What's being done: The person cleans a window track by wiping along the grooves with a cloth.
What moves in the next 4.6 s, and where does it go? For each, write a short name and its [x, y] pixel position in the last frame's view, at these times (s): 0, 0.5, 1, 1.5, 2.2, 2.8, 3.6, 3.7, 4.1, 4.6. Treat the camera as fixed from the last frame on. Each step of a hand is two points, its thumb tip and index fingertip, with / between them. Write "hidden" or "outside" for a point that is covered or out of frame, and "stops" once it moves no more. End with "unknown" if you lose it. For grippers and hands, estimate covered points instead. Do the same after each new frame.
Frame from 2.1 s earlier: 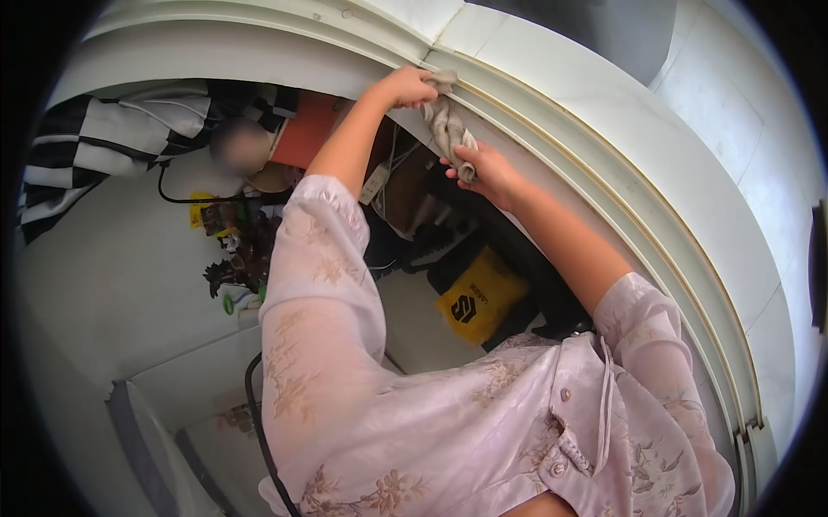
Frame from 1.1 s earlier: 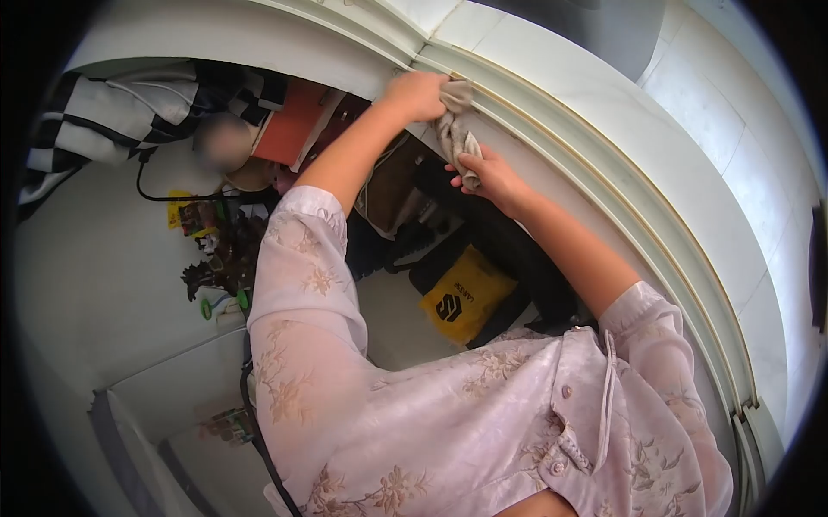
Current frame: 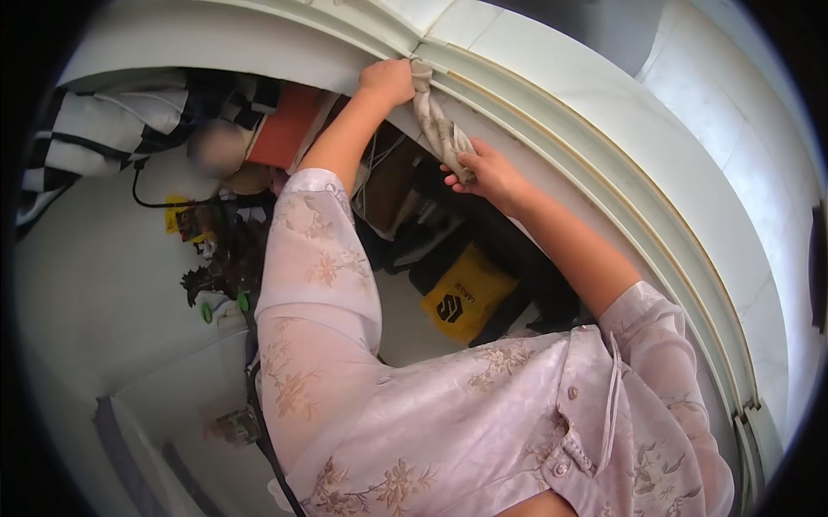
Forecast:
gray-beige cleaning cloth: [437, 123] [441, 123] [440, 123] [442, 122] [447, 127] [517, 166] [486, 147] [483, 141] [494, 156] [456, 144]
left hand: [408, 86]/[407, 76] [406, 87]/[404, 80] [402, 84]/[400, 77] [410, 89]/[405, 85] [428, 94]/[424, 90] [523, 147]/[530, 136] [437, 86]/[425, 78] [434, 77]/[422, 72] [460, 98]/[451, 79] [376, 79]/[378, 79]
right hand: [457, 155]/[447, 149] [460, 155]/[448, 147] [462, 155]/[451, 145] [462, 155]/[451, 144] [460, 158]/[451, 151] [501, 198]/[491, 195] [526, 199]/[518, 191] [525, 199]/[515, 191] [530, 204]/[520, 194] [529, 191]/[507, 189]

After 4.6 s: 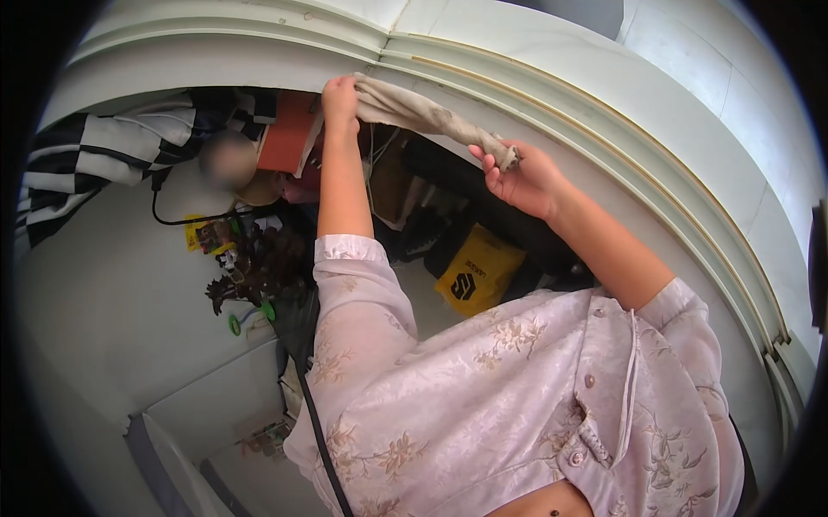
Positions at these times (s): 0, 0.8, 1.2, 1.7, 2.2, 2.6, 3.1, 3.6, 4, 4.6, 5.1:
gray-beige cleaning cloth: [430, 116] [450, 119] [557, 193] [622, 240] [654, 272] [717, 369] [723, 365] [710, 327] [705, 329] [740, 296] [735, 293]
left hand: [354, 76]/[357, 76] [426, 77]/[415, 77] [586, 173]/[566, 153] [628, 200]/[614, 186] [637, 209]/[627, 197] [733, 345]/[737, 331] [728, 351]/[739, 330] [699, 285]/[704, 270] [701, 272]/[699, 264] [752, 263]/[749, 249] [755, 271]/[753, 258]
right hand: [499, 143]/[479, 145] [486, 157]/[472, 157] [558, 216]/[539, 218] [648, 263]/[628, 251] [688, 313]/[673, 311] [723, 386]/[715, 374] [730, 390]/[728, 372] [726, 363]/[719, 347] [719, 366]/[713, 345] [716, 346]/[718, 354] [719, 336]/[720, 349]

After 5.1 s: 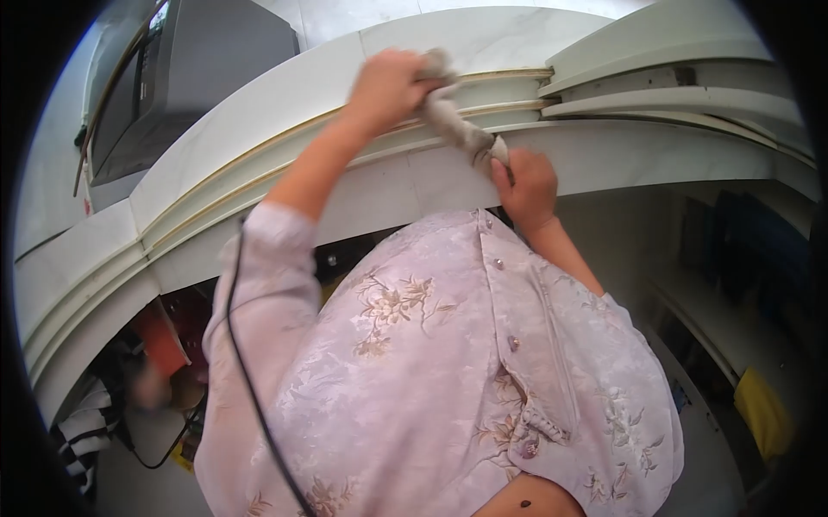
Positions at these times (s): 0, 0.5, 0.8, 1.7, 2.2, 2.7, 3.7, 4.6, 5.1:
gray-beige cleaning cloth: [453, 120] [451, 120] [511, 109] [471, 111] [507, 109] [501, 112] [436, 122] [514, 95] [512, 102]
left hand: [446, 84]/[436, 78] [448, 80]/[441, 76] [514, 73]/[510, 70] [453, 82]/[454, 77] [525, 70]/[515, 64] [512, 72]/[505, 67] [414, 92]/[408, 83] [489, 98]/[490, 94] [484, 103]/[488, 99]

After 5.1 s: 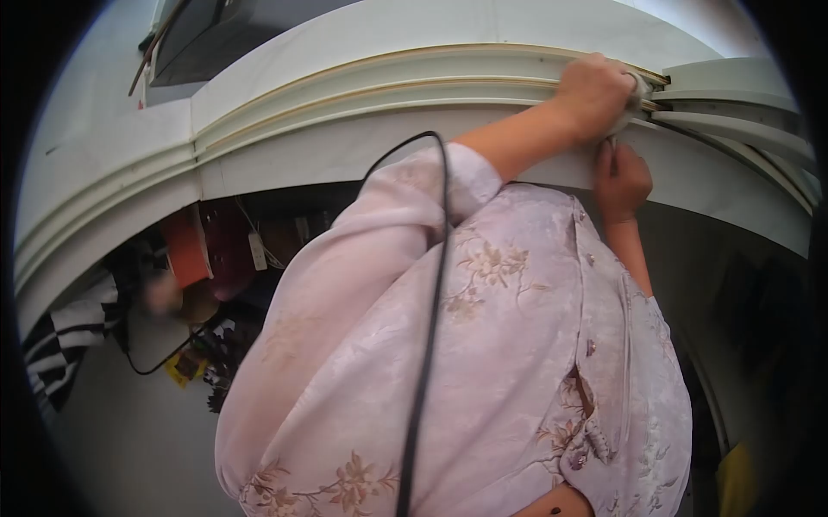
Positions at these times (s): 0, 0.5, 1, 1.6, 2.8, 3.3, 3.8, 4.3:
gray-beige cleaning cloth: [631, 103] [511, 76] [430, 113] [452, 129] [483, 126] [594, 52] [465, 52] [406, 47]
left hand: [606, 95]/[609, 93] [435, 61]/[445, 29] [382, 89]/[363, 72] [383, 132]/[381, 127] [464, 138]/[454, 97] [355, 134]/[349, 118] [367, 145]/[358, 135] [366, 146]/[359, 136]
right hand: [599, 144]/[606, 159] [622, 132]/[610, 127] [526, 151]/[521, 127] [525, 142]/[523, 113] [494, 106]/[470, 82] [590, 23]/[586, 4] [453, 60]/[439, 48] [416, 55]/[388, 59]

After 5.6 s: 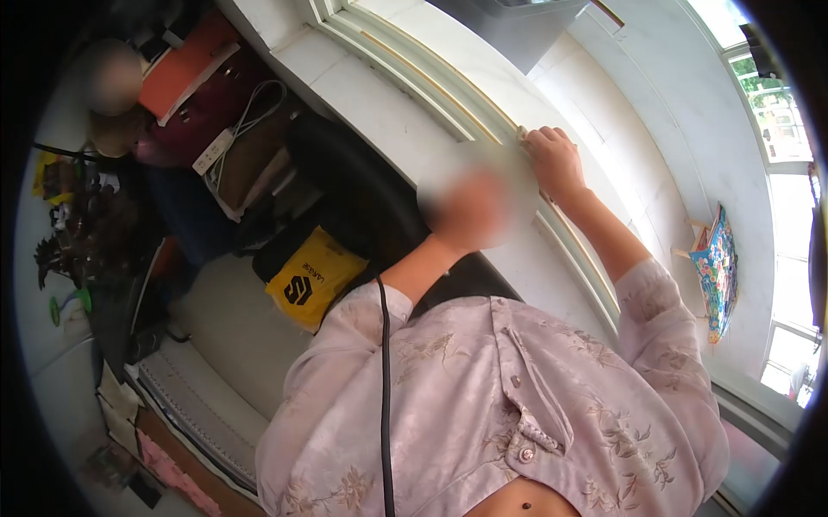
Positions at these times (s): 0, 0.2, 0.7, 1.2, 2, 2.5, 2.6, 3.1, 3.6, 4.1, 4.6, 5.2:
gray-beige cleaning cloth: [524, 134] [508, 87] [488, 70] [480, 59] [585, 204] [594, 209] [562, 163] [578, 181] [597, 221] [611, 249] [659, 283] [650, 204]
left hand: [502, 201]/[505, 184] [506, 203]/[508, 184] [505, 203]/[507, 183] [495, 208]/[497, 196] [485, 201]/[489, 192] [485, 202]/[492, 193] [485, 202]/[492, 193] [487, 205]/[494, 195] [487, 204]/[495, 194] [482, 200]/[493, 192] [481, 197]/[490, 186] [651, 178]/[655, 178]
right hand: [525, 140]/[516, 132] [466, 80]/[453, 74] [443, 60]/[432, 57] [428, 48]/[420, 46] [566, 187]/[572, 190] [565, 190]/[571, 193] [541, 157]/[549, 159] [559, 180]/[566, 183] [578, 206]/[587, 210] [593, 228]/[598, 228] [684, 278]/[676, 267] [683, 222]/[678, 223]

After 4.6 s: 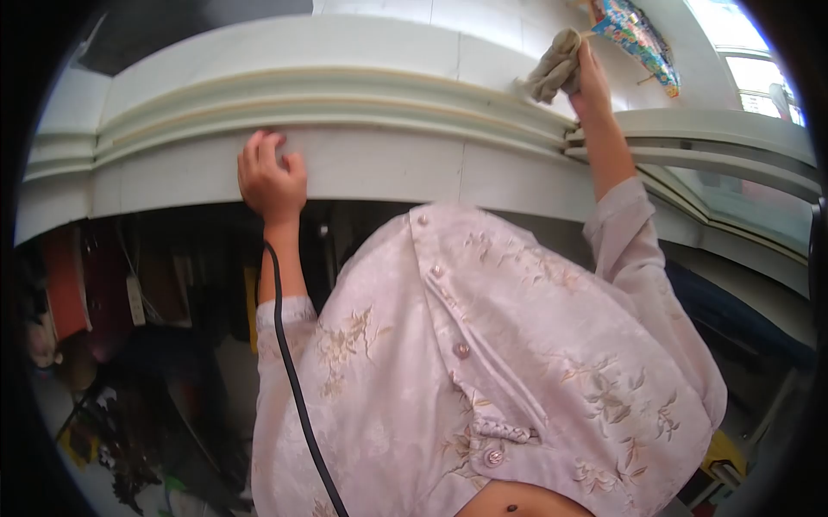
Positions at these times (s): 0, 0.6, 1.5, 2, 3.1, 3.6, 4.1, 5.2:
gray-beige cleaning cloth: [554, 69] [460, 2] outside [537, 36] [284, 6] [256, 64] [261, 37] [458, 13]
left hand: [283, 153]/[281, 138] outside outside [550, 30]/[556, 14] [272, 9]/[282, 7] [259, 61]/[251, 62] [266, 21]/[275, 21] [456, 19]/[468, 25]
right hand: [577, 45]/[560, 41] outside outside [582, 116]/[569, 104] [542, 181]/[542, 176] stops

